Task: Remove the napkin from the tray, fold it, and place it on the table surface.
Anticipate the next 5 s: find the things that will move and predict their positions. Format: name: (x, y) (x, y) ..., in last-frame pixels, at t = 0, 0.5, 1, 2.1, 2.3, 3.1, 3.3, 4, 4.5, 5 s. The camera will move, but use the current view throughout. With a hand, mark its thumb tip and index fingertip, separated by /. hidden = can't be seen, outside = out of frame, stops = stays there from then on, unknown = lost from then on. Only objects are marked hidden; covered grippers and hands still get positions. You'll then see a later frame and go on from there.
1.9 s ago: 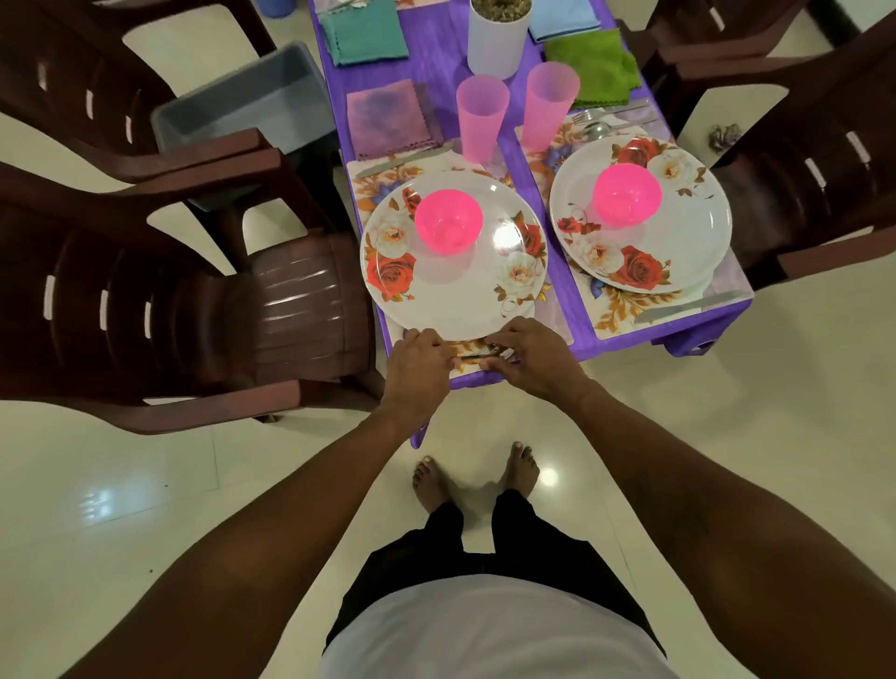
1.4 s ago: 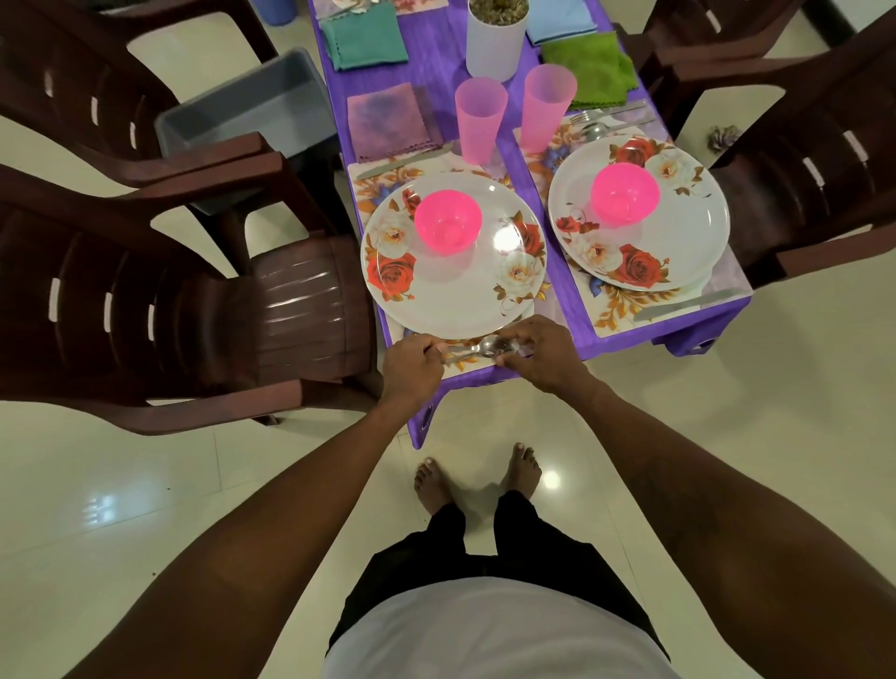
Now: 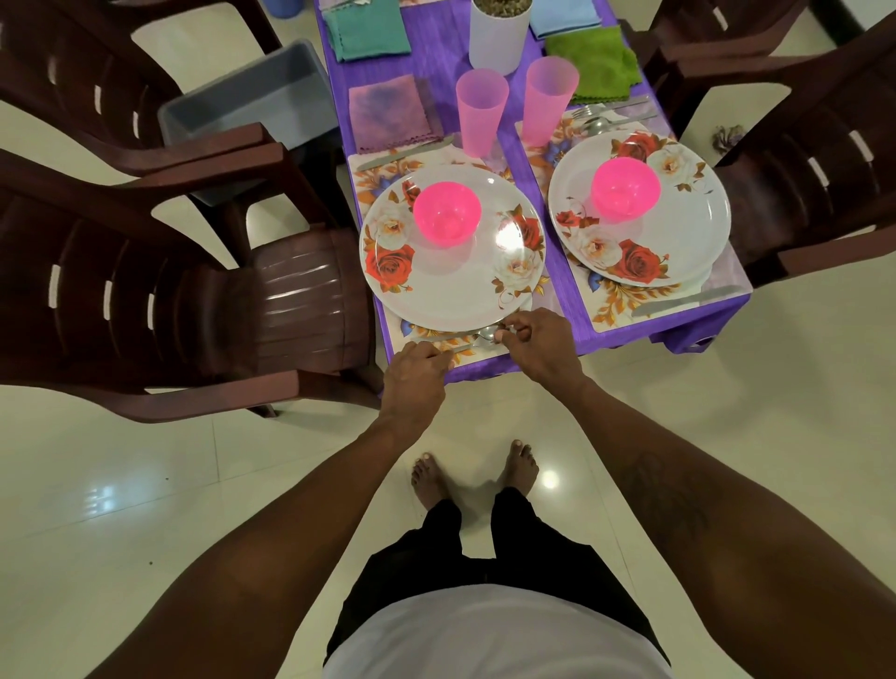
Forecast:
left hand: (445, 381)/(442, 358) (445, 379)/(445, 358) (425, 362)/(428, 347) (426, 351)/(435, 340) (428, 351)/(436, 340) (430, 378)/(436, 355) (430, 381)/(436, 355) (388, 300)/(379, 301) (395, 294)/(385, 296) (382, 291)/(380, 299)
right hand: (500, 329)/(508, 320) (493, 338)/(495, 329) (502, 342)/(504, 333) (502, 351)/(497, 338) (501, 351)/(501, 341) (499, 347)/(502, 339) (512, 330)/(514, 328) (515, 299)/(532, 293) (515, 293)/(532, 286) (526, 291)/(539, 288)

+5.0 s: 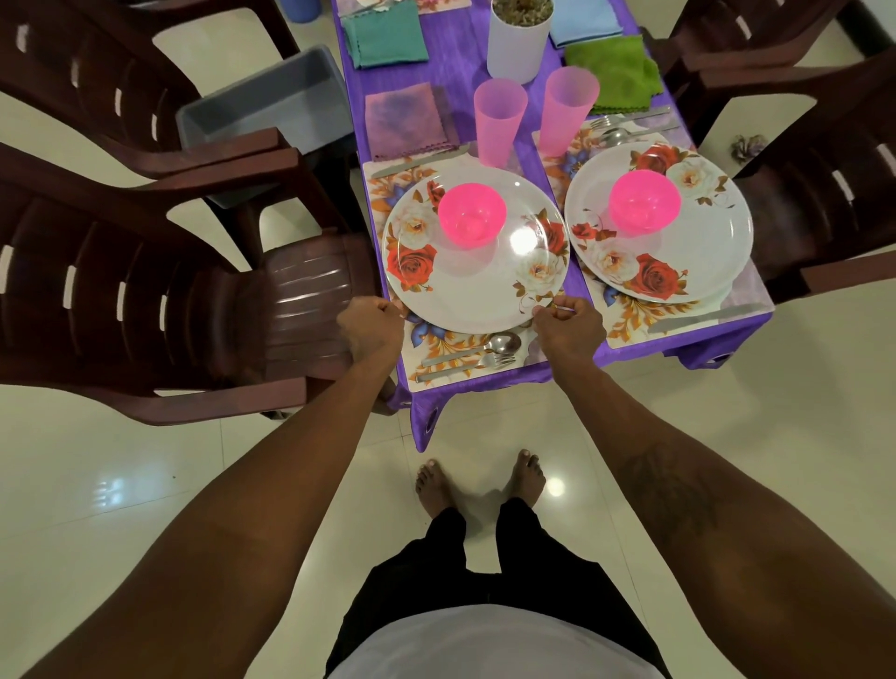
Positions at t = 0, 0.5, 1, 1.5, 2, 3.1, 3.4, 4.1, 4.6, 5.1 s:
left hand: (395, 302)/(392, 310) (406, 323)/(390, 328) (403, 326)/(390, 329) (403, 325)/(390, 332) (405, 329)/(398, 327) (450, 374)/(447, 364) (453, 371)/(449, 365) (457, 371)/(453, 363) (451, 378)/(454, 365) (406, 331)/(407, 332)
right hand: (541, 306)/(554, 303) (549, 322)/(554, 324) (537, 331)/(547, 326) (535, 335)/(548, 329) (535, 337)/(536, 334) (518, 356)/(506, 340) (515, 359)/(508, 341) (518, 357)/(508, 342) (514, 358)/(508, 341) (538, 334)/(535, 323)

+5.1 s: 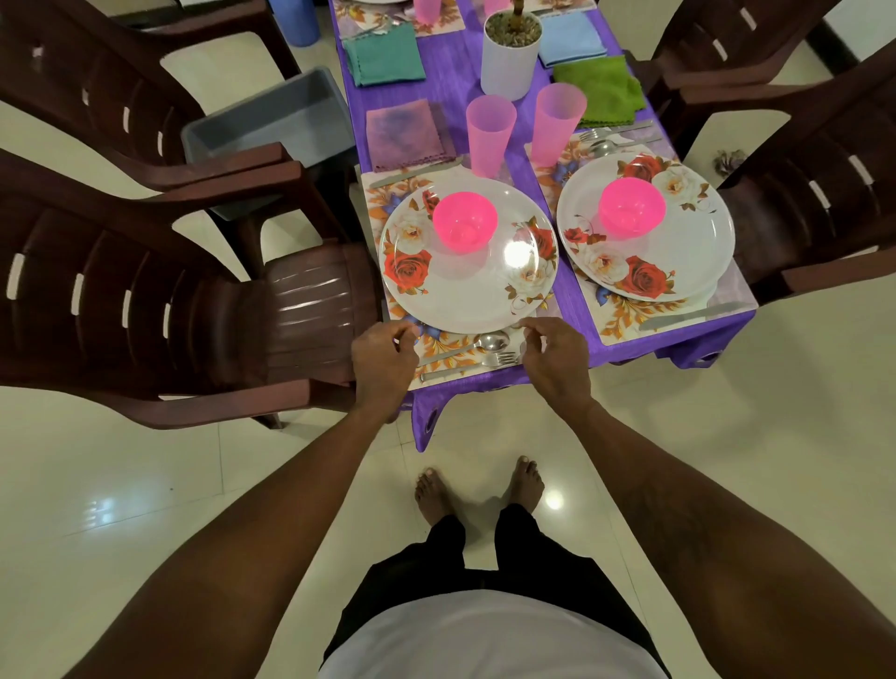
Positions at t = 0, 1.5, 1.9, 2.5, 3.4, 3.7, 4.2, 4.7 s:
left hand: (407, 328)/(408, 330) (394, 302)/(383, 301) (395, 301)/(385, 301) (375, 225)/(377, 226) (371, 111)/(358, 124) (381, 113)/(368, 121) (364, 107)/(351, 110) (477, 156)/(478, 122)
right hand: (534, 330)/(530, 319) (519, 302)/(526, 299) (524, 301)/(527, 299) (513, 227)/(507, 227) (433, 151)/(427, 150) (432, 147)/(429, 147) (443, 141)/(443, 142) (468, 146)/(507, 145)

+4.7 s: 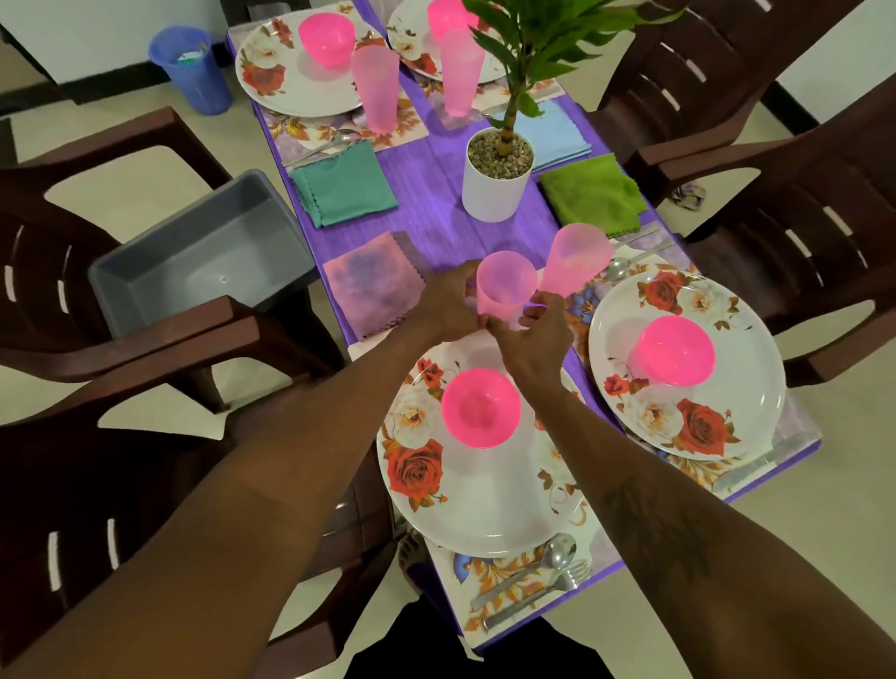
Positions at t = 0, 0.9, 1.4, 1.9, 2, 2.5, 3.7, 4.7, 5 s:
left hand: (493, 318)/(484, 271) (480, 313)/(476, 284) (447, 339)/(439, 310) (417, 451)/(412, 422) (406, 481)/(399, 445) (216, 637)/(207, 589) outside outside outside
right hand: (486, 317)/(528, 305) (504, 322)/(513, 308) (534, 345)/(542, 338) (492, 442)/(496, 424) (471, 470)/(478, 448) (278, 614)/(286, 585) outside outside outside

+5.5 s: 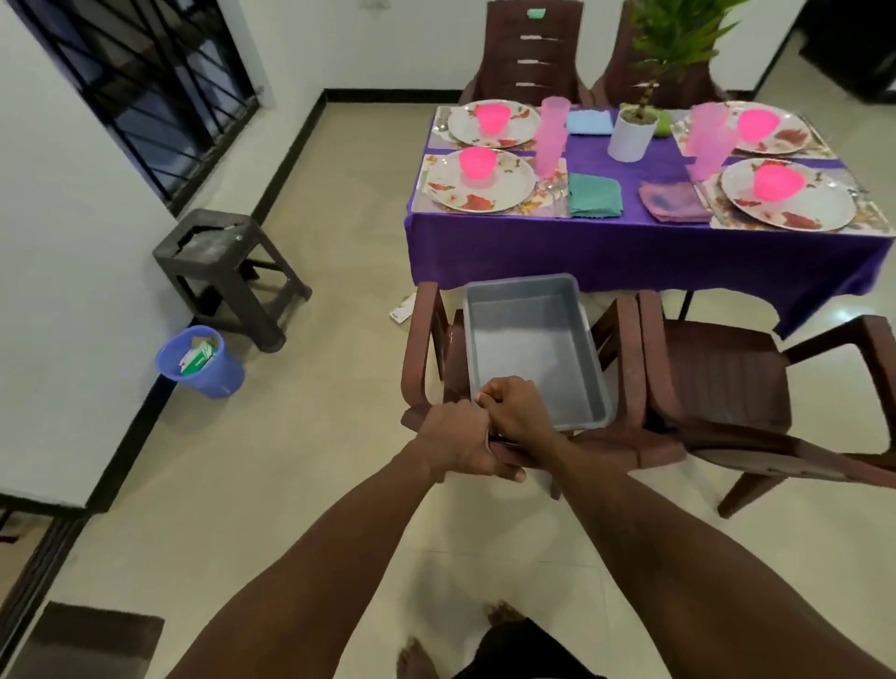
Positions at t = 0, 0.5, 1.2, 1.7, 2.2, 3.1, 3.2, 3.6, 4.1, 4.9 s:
left hand: (522, 473)/(481, 444) (500, 443)/(463, 414) (414, 270)/(404, 264) (412, 199)/(408, 200) (424, 171)/(424, 172) (434, 162)/(429, 170) (435, 164)/(430, 170) (438, 168)/(431, 173) (427, 163)/(424, 166) (428, 166)/(420, 166)
right hand: (478, 393)/(477, 402) (473, 367)/(473, 373) (423, 264)/(417, 268) (429, 203)/(428, 209) (489, 193)/(489, 197) (499, 203)/(512, 207) (499, 201)/(512, 205) (501, 199)/(512, 204) (509, 201)/(501, 211) (436, 190)/(455, 215)

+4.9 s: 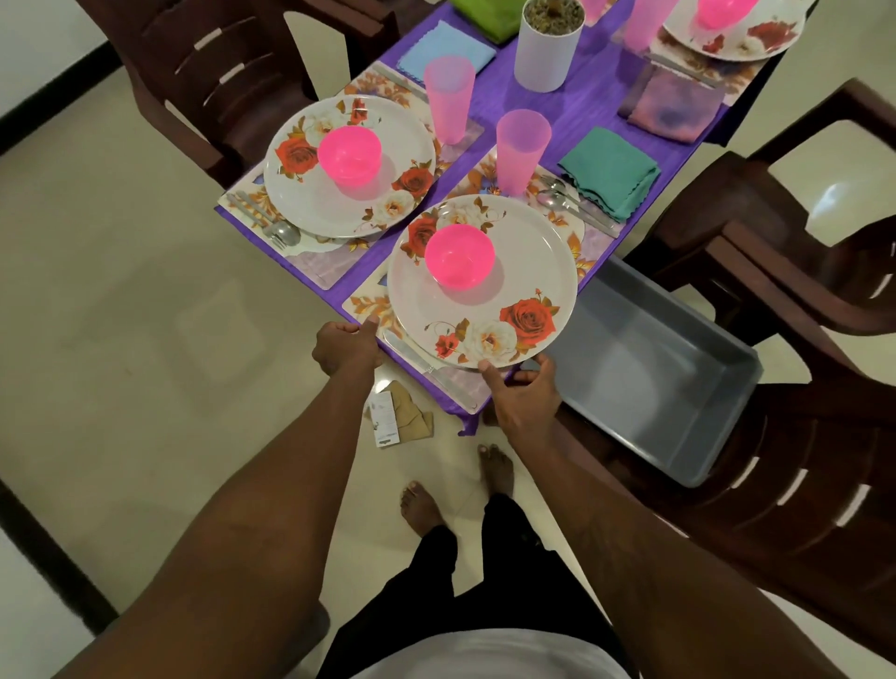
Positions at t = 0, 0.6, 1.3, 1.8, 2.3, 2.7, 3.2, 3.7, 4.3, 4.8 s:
steel spoon: (568, 209) (568, 209) (568, 209) (568, 209) (568, 209) (568, 209) (559, 203) stops
left hand: (373, 321)/(358, 331) (379, 329)/(357, 333) (407, 296)/(387, 300) (402, 305)/(379, 293) (463, 239)/(462, 234) (578, 245)/(573, 230) (596, 247)/(589, 212) (591, 259)/(582, 215) (582, 265)/(579, 221) (589, 250)/(582, 215)
right hand: (483, 361)/(527, 359) (480, 382)/(514, 373) (555, 340)/(557, 342) (544, 338)/(548, 343) (612, 265)/(604, 277) (615, 202)/(607, 207) (600, 199)/(599, 209) (608, 204)/(602, 209) (631, 188)/(625, 193) (635, 178)/(655, 180)

